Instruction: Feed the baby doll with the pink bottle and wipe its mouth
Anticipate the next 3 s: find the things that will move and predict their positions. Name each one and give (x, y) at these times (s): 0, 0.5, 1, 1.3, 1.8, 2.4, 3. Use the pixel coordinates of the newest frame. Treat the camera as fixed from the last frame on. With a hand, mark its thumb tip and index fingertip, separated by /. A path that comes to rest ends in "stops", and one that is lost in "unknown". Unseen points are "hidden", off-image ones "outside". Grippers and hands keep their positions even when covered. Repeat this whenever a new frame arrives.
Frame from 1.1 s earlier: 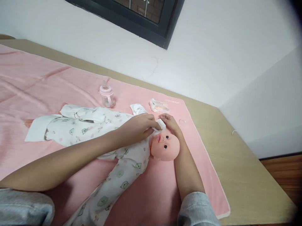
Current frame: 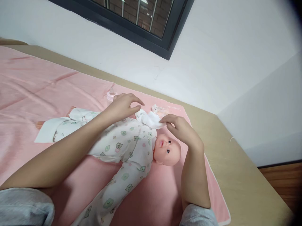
pink baby bottle: (111, 96) (111, 96) (111, 96) (111, 96) (112, 100) (112, 99) (135, 98)
clear bottle cap: (184, 128) (184, 128) (184, 128) (184, 128) (182, 124) (182, 125) (191, 115)
folded white wipe: (154, 121) (166, 104) (164, 110) stops
left hand: (141, 107)/(144, 106) (113, 79)/(113, 76) (113, 83)/(106, 76) (114, 95)/(108, 85) (118, 103)/(115, 93) (118, 99)/(112, 91) (138, 100)/(138, 86)
right hand: (170, 124)/(159, 124) (171, 114)/(171, 105) (170, 117)/(170, 112) (182, 121)/(181, 117) (180, 128)/(185, 121) (179, 126)/(191, 123) (183, 113)/(192, 112)

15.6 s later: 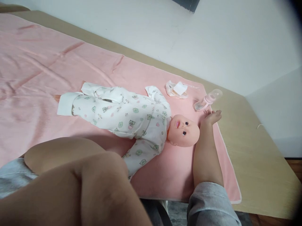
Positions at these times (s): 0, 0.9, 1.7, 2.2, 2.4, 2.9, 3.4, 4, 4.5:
pink baby bottle: (205, 102) (209, 100) (227, 76) hidden hidden (154, 60) (120, 55) (116, 71) hidden
clear bottle cap: (216, 95) (218, 94) (255, 58) hidden (218, 59) (254, 62) (199, 106) stops
right hand: (219, 112)/(216, 110) (204, 98)/(223, 95) (216, 78)/(236, 65) (185, 88)/(208, 58) (177, 89)/(197, 60) (221, 78)/(248, 60) (195, 106)/(206, 101) (204, 103)/(209, 104) (205, 103)/(209, 104)

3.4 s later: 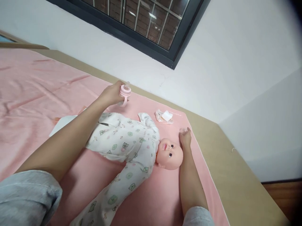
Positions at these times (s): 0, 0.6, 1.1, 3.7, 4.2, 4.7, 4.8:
pink baby bottle: (125, 94) (117, 102) hidden (124, 101) stops
baby doll in white pajamas: (129, 139) (129, 139) (129, 139) (131, 147) (129, 148) (124, 141) (122, 140)
left hand: (128, 99)/(125, 87) (117, 107)/(116, 94) unknown
right hand: (181, 131)/(189, 127) (187, 129)/(192, 129) (188, 129)/(192, 130) (153, 160)/(160, 163) unknown

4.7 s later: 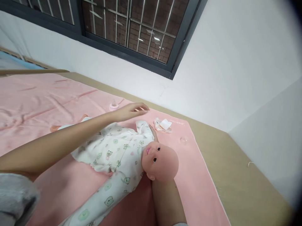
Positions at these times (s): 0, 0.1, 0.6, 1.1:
left hand: (147, 111)/(148, 112) (132, 106)/(133, 102) (116, 115)/(113, 99) (122, 111)/(122, 102)
right hand: (153, 179)/(149, 173) (144, 166)/(144, 160) (153, 179)/(149, 171) (147, 172)/(144, 165)

